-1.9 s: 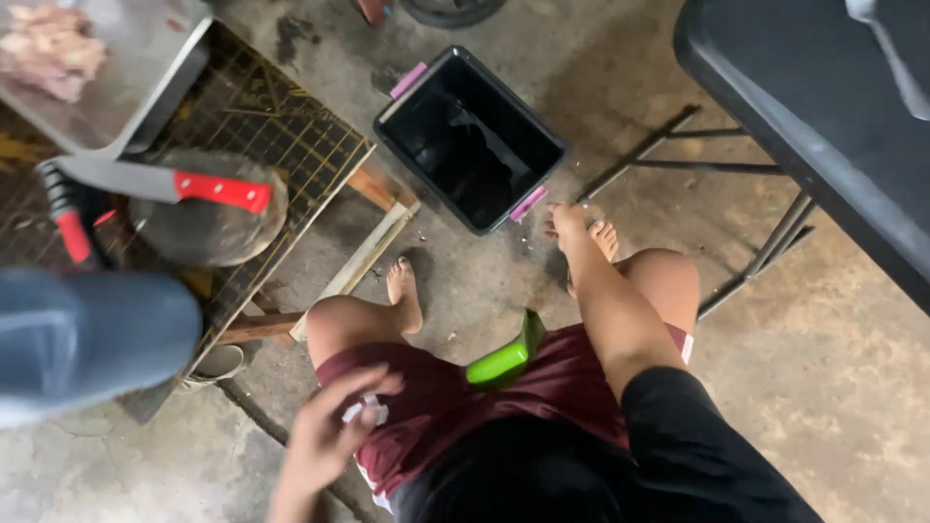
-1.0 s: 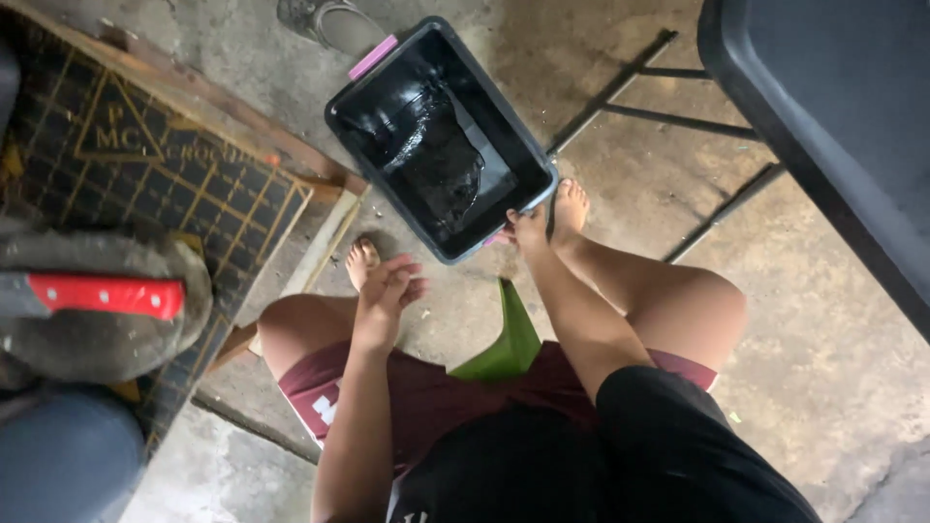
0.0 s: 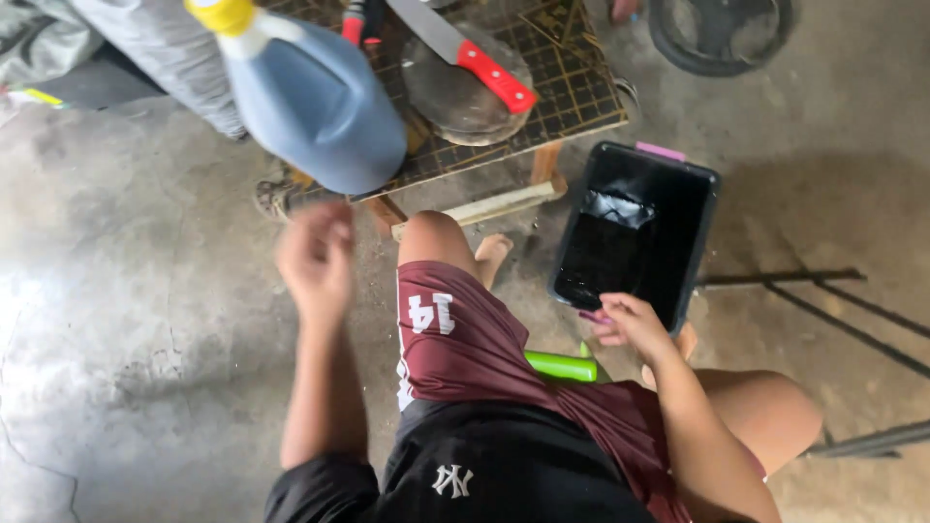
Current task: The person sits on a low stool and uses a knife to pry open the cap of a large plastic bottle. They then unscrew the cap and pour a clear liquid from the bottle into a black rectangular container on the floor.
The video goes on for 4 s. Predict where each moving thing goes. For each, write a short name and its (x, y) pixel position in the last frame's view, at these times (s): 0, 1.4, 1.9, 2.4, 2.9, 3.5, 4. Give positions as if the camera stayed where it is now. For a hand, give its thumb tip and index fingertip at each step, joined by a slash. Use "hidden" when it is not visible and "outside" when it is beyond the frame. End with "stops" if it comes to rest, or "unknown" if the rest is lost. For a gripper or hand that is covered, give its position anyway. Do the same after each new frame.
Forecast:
black plastic container with pink clips: (635, 237) (627, 234) (611, 244) stops
large plastic jug with red label: (312, 102) (312, 102) (312, 102) (312, 102) (322, 104) (331, 97) (322, 104)
kitchen knife with red handle: (462, 52) (462, 52) (462, 52) (462, 52) (449, 38) (445, 4) (470, 14)
yellow plastic cap seal: (221, 12) (221, 12) (221, 12) (221, 12) (244, 16) (262, 7) (248, 7)
left hand: (351, 224)/(351, 213) (208, 11)/outside outside (258, 92)/(176, 3) (250, 53)/(260, 18) (249, 42)/(242, 12) (232, 38)/(245, 58)
right hand: (605, 305)/(602, 297) (558, 312)/(556, 296) (555, 259)/(550, 240) (588, 242)/(580, 229) (496, 90)/(504, 65) (501, 63)/(485, 14) (589, 54)/outside

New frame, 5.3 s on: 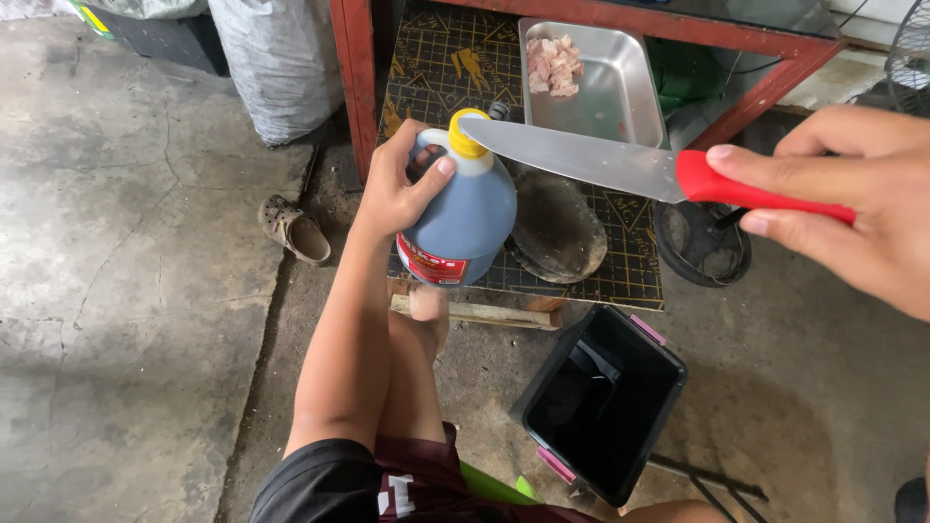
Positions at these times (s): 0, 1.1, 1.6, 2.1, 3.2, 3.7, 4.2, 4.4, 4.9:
kitchen knife with red handle: (657, 173) (582, 178) (583, 242) (601, 255) (621, 237) (563, 164) (568, 230) (565, 224) (578, 232)
left hand: (450, 162)/(439, 155) (438, 152)/(430, 144) (454, 133)/(446, 107) (437, 116)/(451, 118) (416, 120)/(422, 164) (414, 127)/(424, 159) (430, 117)/(438, 103) (446, 126)/(455, 110) (432, 109)/(444, 108)
right hand: (756, 217)/(715, 149) (609, 264)/(621, 223) (603, 289)/(608, 262) (616, 304)/(627, 276) (698, 309)/(686, 259) (604, 256)/(607, 215) (589, 281)/(590, 254) (583, 263)/(581, 242) (544, 426)/(536, 407)

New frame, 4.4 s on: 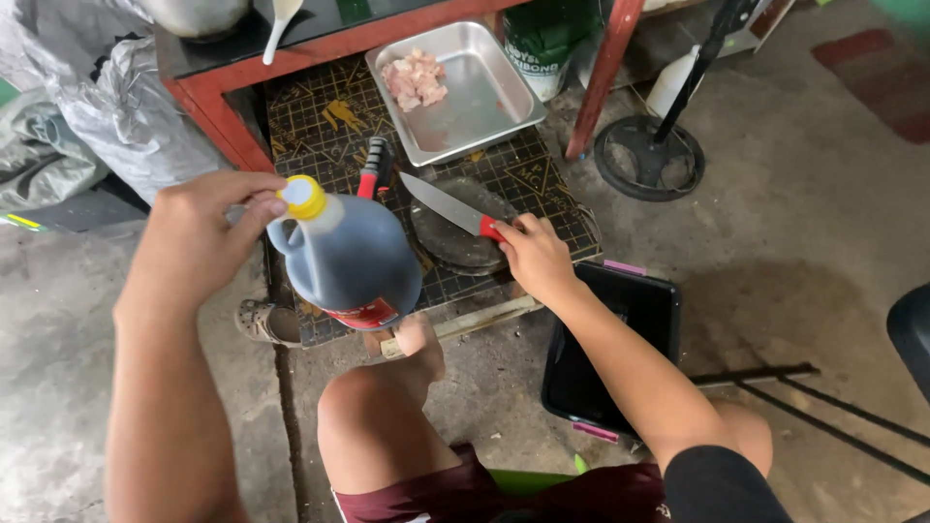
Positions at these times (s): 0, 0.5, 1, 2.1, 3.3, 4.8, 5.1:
left hand: (279, 202)/(282, 184) (267, 191)/(278, 184) (251, 182)/(244, 186) (252, 160)/(276, 180) (299, 176)/(266, 162) unknown
right hand: (506, 246)/(497, 228) (542, 407)/(529, 392) (541, 424)/(528, 409) (550, 436)/(537, 419) (544, 440)/(531, 426) (542, 437)/(530, 419) (526, 419)/(515, 406)

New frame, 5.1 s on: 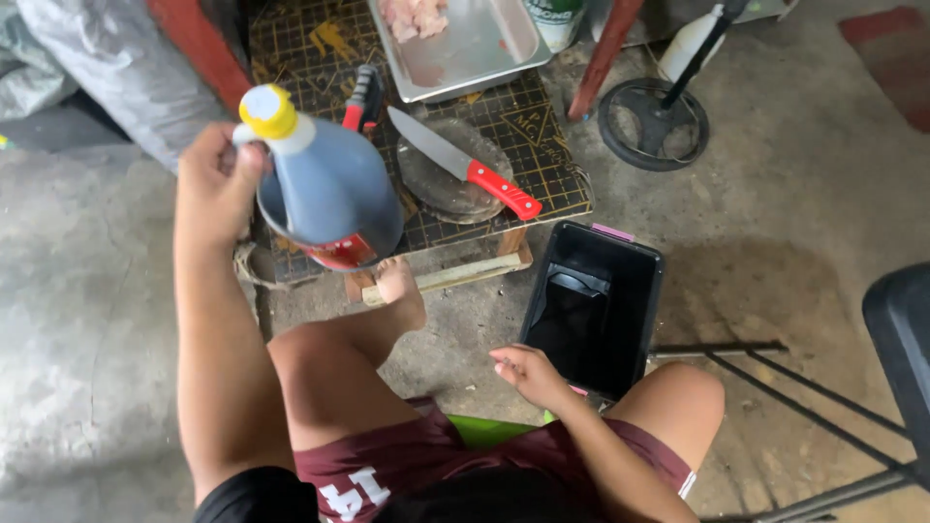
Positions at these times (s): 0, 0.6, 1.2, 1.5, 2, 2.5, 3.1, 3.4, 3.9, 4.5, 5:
large plastic jug with red label: (325, 186) (408, 321) (488, 395) (493, 407) (502, 415) (499, 415) (502, 413) (502, 415) (500, 410) stops
yellow plastic cap seal: (269, 115) (397, 294) (512, 412) (516, 434) (517, 450) (514, 456) (515, 451) (523, 444) (511, 436) stops
left hand: (258, 145)/(259, 150) (406, 317)/(379, 320) (514, 434)/(475, 435) (516, 454)/(474, 450) (509, 468)/(474, 457) (508, 473)/(476, 460) (509, 468)/(480, 458) (508, 462)/(476, 453) (507, 457)/(476, 452) (512, 453)/(477, 448) (506, 447)/(473, 444)
right hand: (497, 366)/(488, 353) (535, 356)/(523, 338) (521, 411)/(518, 379) (519, 427)/(510, 415) (512, 437)/(521, 444) (512, 433)/(524, 443) (524, 426)/(531, 440) (548, 418)/(550, 432) (531, 440)/(519, 426) (546, 422)/(531, 420) (527, 446)/(537, 464)

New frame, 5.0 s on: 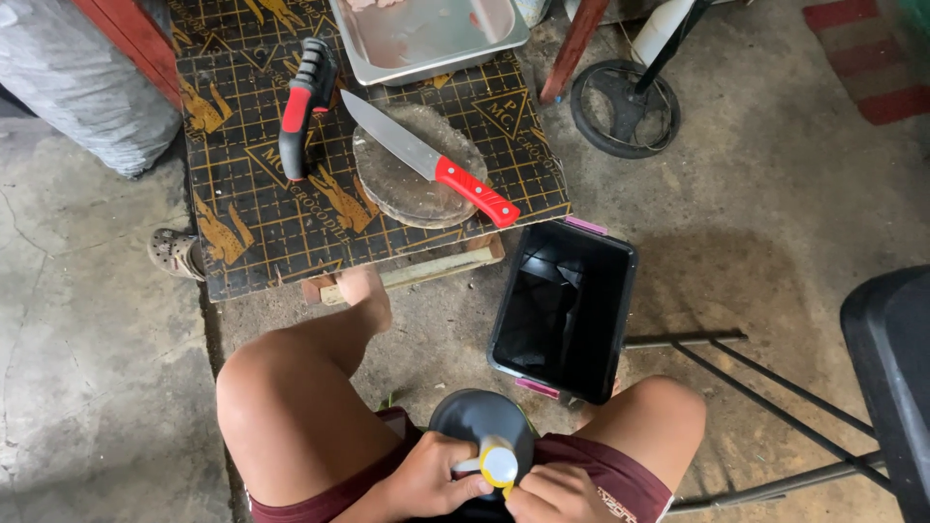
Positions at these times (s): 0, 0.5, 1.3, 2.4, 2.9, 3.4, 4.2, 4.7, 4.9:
large plastic jug with red label: (484, 431) (490, 431) (477, 430) (464, 421) (479, 430) (494, 439) (502, 448) (502, 450) (512, 457)
yellow plastic cap seal: (500, 474) (479, 474) (604, 336) (462, 97) stops
left hand: (493, 485)/(455, 478) (492, 477)/(468, 476) (498, 488)/(482, 483) (493, 465)/(457, 468) (489, 478)/(456, 479) (485, 484)/(462, 489) (501, 494)/(477, 493) outside/(531, 474) outside/(538, 482)
right hand: (516, 488)/(528, 509) (475, 499)/(474, 509) (618, 343)/(608, 345) (491, 251)/(479, 232) (481, 489)/(493, 455) (494, 504)/(505, 476) (473, 382)/(452, 408) (472, 391)/(456, 410) (472, 391)/(458, 404)

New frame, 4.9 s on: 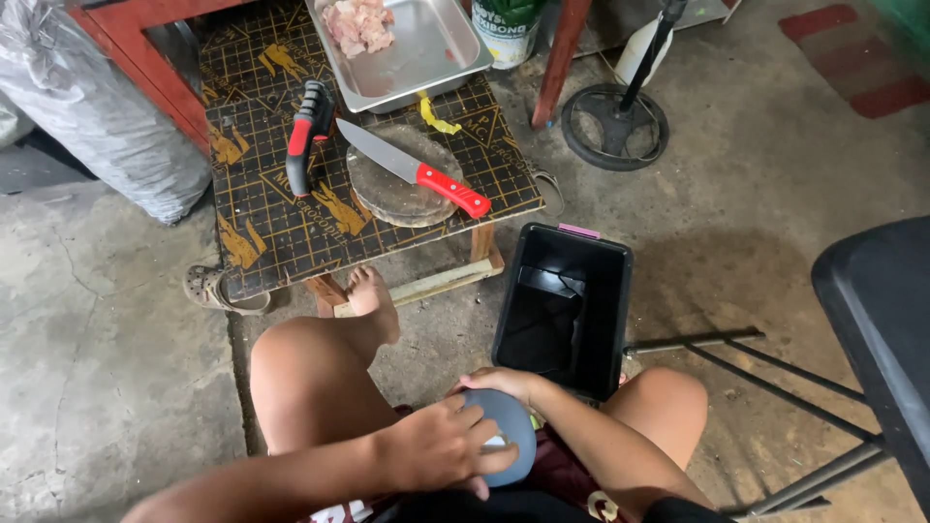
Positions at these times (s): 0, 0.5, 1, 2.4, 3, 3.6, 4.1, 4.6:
left hand: (491, 497)/(509, 446) (516, 487)/(496, 462) (511, 477)/(494, 464) (503, 504)/(517, 476) (489, 492)/(521, 461) (498, 493)/(519, 449) (485, 486)/(520, 458) (493, 494)/(510, 458)

